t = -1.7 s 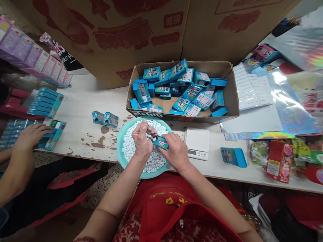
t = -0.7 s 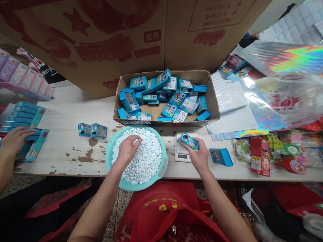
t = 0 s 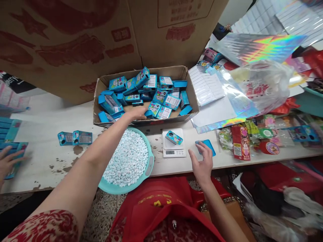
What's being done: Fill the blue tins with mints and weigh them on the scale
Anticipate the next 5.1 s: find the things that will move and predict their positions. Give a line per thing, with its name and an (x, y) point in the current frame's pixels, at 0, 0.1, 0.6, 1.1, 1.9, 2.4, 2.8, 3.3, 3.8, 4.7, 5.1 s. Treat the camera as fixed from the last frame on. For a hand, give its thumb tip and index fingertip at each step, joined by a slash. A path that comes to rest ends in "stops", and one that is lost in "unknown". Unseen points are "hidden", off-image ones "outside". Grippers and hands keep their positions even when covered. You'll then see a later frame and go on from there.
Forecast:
blue mint tin: (148, 113) (142, 108) (145, 151) (139, 180) (130, 158) (121, 163) (123, 161) (120, 160) (133, 158) (124, 160) (121, 159)
left hand: (144, 118)/(148, 112) (142, 115)/(144, 108) (136, 147)/(140, 150) (124, 142)/(119, 140) (108, 142)/(112, 145) (99, 144)/(104, 149) (102, 142)/(106, 147) (100, 144)/(107, 144) (131, 139)/(132, 138) (102, 145)/(103, 149) (96, 145)/(100, 149)
right hand: (191, 150)/(196, 145) (191, 149)/(195, 143) (149, 161)/(159, 137) (134, 190)/(138, 177) (125, 162)/(130, 154) (118, 166)/(119, 159) (119, 165)/(120, 157) (117, 163)/(118, 155) (129, 162)/(132, 152) (121, 164)/(123, 156) (118, 164)/(119, 156)

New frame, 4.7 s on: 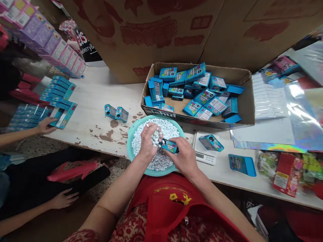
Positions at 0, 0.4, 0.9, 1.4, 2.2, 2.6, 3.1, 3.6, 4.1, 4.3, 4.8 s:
blue mint tin: (169, 145) (167, 144) (169, 143) (170, 142) (168, 144) (182, 154) (230, 181) (231, 177) (233, 179) (236, 182) (239, 182)
left hand: (157, 125)/(154, 129) (155, 123)/(155, 128) (159, 118)/(157, 126) (162, 119)/(161, 125) (163, 123)/(162, 128) (169, 119)/(164, 124) (181, 133)/(178, 135) (164, 132)/(161, 130) (202, 139)/(202, 139) (207, 136)/(212, 138) (207, 135)/(214, 136)
right hand: (165, 148)/(168, 142) (162, 147)/(165, 140) (163, 146)/(166, 140) (164, 145)/(169, 139) (163, 146)/(167, 139) (177, 158)/(183, 149) (224, 181)/(229, 177) (227, 177)/(231, 174) (229, 178)/(232, 175) (233, 181)/(236, 179) (236, 181)/(238, 179)

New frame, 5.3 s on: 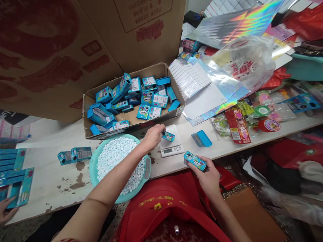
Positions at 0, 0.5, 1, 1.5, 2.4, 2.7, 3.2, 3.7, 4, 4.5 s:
blue mint tin: (195, 161) (195, 163) (191, 167) (194, 167) (194, 165) (197, 165) (193, 163) (195, 160) stops
left hand: (159, 134)/(165, 133) (141, 138)/(140, 137) (118, 156)/(121, 156) (141, 146)/(142, 146) (128, 150)/(129, 149) (121, 154)/(123, 153) (150, 137)/(149, 136) (155, 134)/(158, 133) (157, 131)/(160, 133) (157, 131)/(161, 132)
right hand: (191, 162)/(196, 157) (189, 164)/(195, 159) (185, 169)/(192, 163) (188, 168)/(195, 162) (189, 166)/(195, 160) (191, 166)/(198, 161) (188, 164)/(194, 159) (189, 161)/(196, 156) stops

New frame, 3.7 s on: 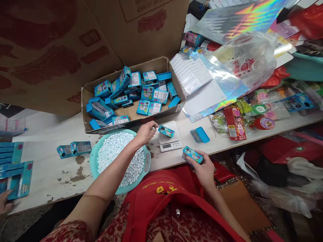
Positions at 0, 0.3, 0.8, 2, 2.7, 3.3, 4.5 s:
left hand: (155, 130)/(158, 129) (157, 127)/(160, 128) (157, 127)/(160, 128) (160, 129)/(164, 129) (123, 150)/(124, 150) (116, 145)/(116, 144) (156, 126)/(159, 127)

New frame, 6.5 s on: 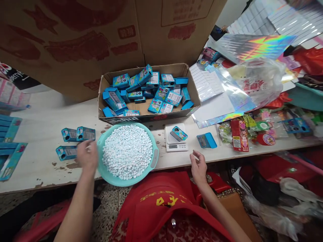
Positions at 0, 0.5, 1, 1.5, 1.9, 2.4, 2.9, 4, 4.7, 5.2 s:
blue mint tin: (179, 134) (179, 134) (178, 134) (153, 144) (155, 143) (176, 135) (181, 131) (184, 131) (174, 143) (167, 145)
blue mint tin: (206, 141) (206, 141) (206, 141) (206, 141) (206, 141) (206, 141) (206, 141) (202, 147) stops
right hand: (192, 154)/(193, 151) (190, 150)/(191, 148) (174, 134)/(179, 130) (150, 146)/(151, 139) (152, 145)/(153, 138) (173, 135)/(177, 131) (190, 134)/(200, 127) (197, 146)/(207, 141) (172, 148)/(176, 141) (165, 150)/(170, 143)

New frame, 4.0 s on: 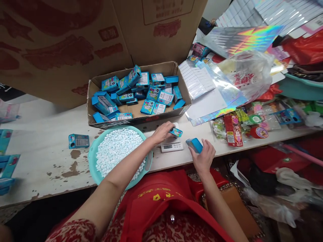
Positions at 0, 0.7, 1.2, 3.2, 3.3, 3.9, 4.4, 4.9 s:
blue mint tin: (175, 132) (164, 146) (158, 148) (41, 155) (41, 155) hidden hidden hidden
blue mint tin: hidden hidden hidden (155, 146) (152, 145) (104, 185) (158, 143) (158, 148)
left hand: (175, 136)/(177, 129) (149, 127)/(154, 133) (147, 136)/(147, 133) unknown
right hand: (190, 145)/(199, 139) (163, 150)/(167, 142) (156, 153)/(162, 145) (154, 150)/(158, 143) (149, 149)/(151, 142) (107, 178)/(112, 169) (161, 139)/(158, 139) (160, 150)/(168, 138)

